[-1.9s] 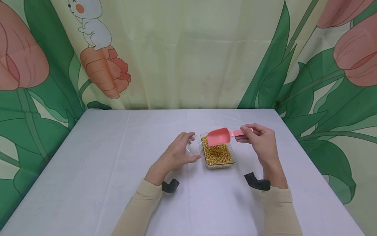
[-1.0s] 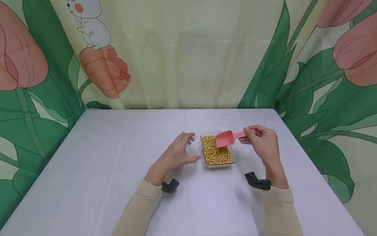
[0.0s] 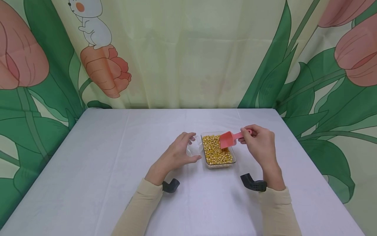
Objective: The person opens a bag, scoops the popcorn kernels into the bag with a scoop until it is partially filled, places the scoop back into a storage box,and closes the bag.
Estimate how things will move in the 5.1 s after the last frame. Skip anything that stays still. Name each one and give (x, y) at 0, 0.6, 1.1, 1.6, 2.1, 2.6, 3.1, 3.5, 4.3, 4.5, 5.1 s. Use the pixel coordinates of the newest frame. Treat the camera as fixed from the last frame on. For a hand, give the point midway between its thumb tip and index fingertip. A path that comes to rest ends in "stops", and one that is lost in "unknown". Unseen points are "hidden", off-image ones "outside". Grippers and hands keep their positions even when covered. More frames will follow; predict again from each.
pink plastic scoop: (230, 139) (227, 141) (226, 143) (224, 144) (224, 144) (225, 144) (225, 144) (226, 143) (226, 141) stops

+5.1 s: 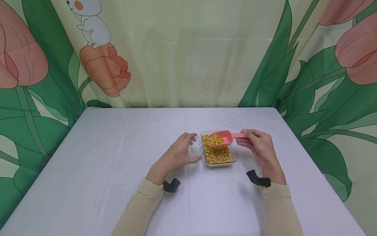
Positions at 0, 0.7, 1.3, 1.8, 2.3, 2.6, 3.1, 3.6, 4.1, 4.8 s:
pink plastic scoop: (224, 138) (217, 140) (210, 142) (209, 142) (208, 142) (208, 142) (212, 141) (221, 137) (228, 136) (234, 141)
right hand: (245, 130) (237, 131) (230, 132) (227, 132) (226, 132) (227, 132) (232, 131) (243, 127) (249, 127) (252, 129)

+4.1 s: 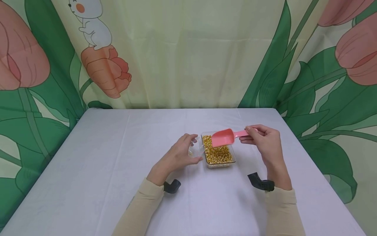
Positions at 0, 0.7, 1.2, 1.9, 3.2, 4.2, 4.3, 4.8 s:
pink plastic scoop: (227, 136) (234, 141) (236, 143) (235, 146) (227, 150) stops
right hand: (248, 127) (252, 130) (252, 132) (249, 134) (240, 139) stops

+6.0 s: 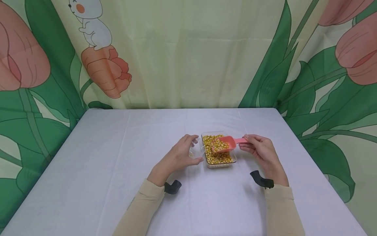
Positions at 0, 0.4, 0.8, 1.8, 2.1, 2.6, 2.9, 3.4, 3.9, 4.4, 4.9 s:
pink plastic scoop: (228, 144) (227, 140) (223, 140) (211, 143) (210, 143) (209, 143) (209, 143) (208, 143) (212, 142) (219, 139) (225, 137)
right hand: (247, 135) (247, 133) (242, 132) (231, 133) (229, 133) (228, 133) (227, 133) (225, 135) (231, 132) (240, 129) (245, 128)

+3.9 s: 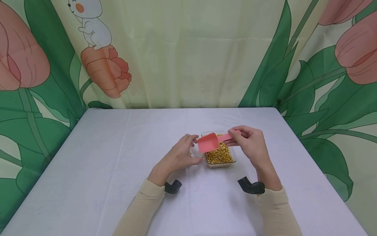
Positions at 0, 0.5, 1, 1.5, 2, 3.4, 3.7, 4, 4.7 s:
pink plastic scoop: (212, 142) (219, 139) (225, 137) (230, 137) (231, 138) (225, 143) stops
right hand: (231, 132) (240, 129) (245, 128) (246, 129) (244, 129) (240, 134) (239, 135) (240, 135) (242, 134)

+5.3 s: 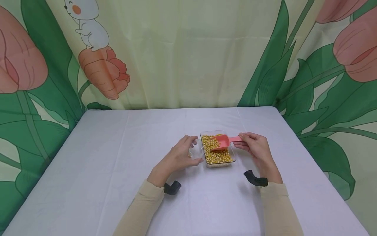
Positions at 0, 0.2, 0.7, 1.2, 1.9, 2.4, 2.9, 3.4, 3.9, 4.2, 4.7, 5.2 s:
pink plastic scoop: (224, 142) (225, 141) (225, 140) (225, 139) (217, 141) (212, 143) (210, 143) (210, 143) (213, 142) (218, 139) (224, 138) (228, 140)
right hand: (243, 134) (243, 133) (245, 132) (245, 131) (236, 131) (232, 131) (229, 132) (227, 133) (231, 131) (238, 129) (243, 128) (243, 131)

